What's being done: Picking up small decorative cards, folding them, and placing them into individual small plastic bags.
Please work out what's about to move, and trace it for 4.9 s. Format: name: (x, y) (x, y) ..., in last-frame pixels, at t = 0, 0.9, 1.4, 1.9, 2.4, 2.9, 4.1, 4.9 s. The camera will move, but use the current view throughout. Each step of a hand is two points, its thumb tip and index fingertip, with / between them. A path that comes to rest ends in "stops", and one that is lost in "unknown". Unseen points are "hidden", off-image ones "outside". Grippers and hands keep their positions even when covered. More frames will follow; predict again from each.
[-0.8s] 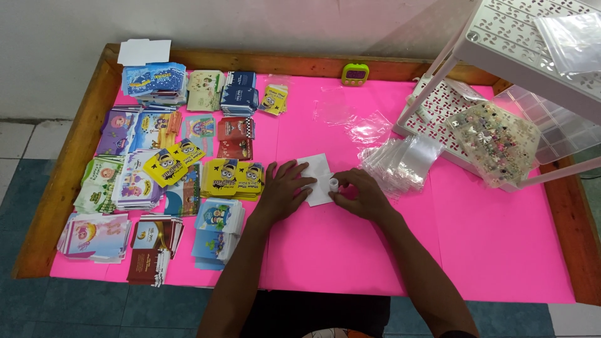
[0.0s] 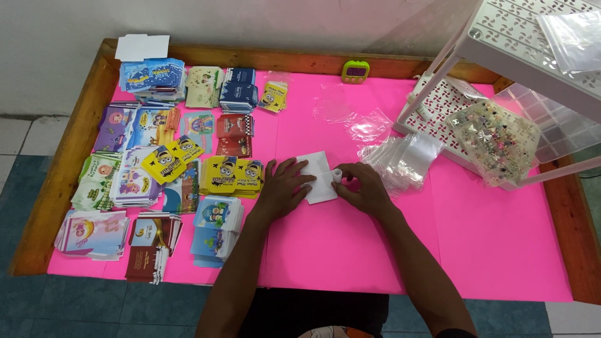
small glue stick: (337, 176) (337, 182) (351, 163) (348, 159) stops
left hand: (309, 188)/(314, 180) (309, 187)/(313, 179) (310, 188)/(314, 180) (309, 188)/(314, 180) (309, 187)/(314, 180) (309, 188)/(313, 180) (310, 187)/(314, 180) (318, 197)/(319, 189)
right hand: (334, 183)/(336, 171) (334, 191)/(337, 178) (348, 171)/(363, 172) (341, 163)/(352, 156) (341, 166)/(352, 154) (355, 171)/(363, 156) (342, 189)/(333, 186) (337, 195)/(338, 193)

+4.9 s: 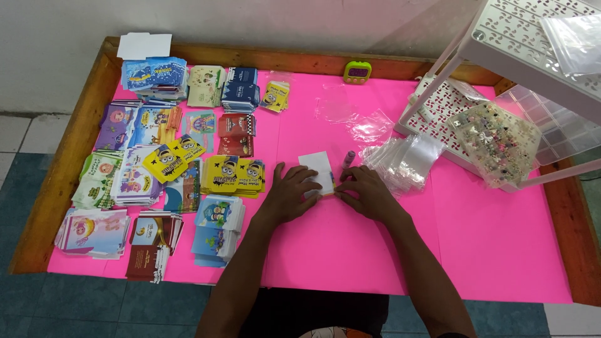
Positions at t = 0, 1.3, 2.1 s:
left hand: (319, 196)/(320, 189) (308, 165)/(300, 155) (311, 177)/(313, 173)

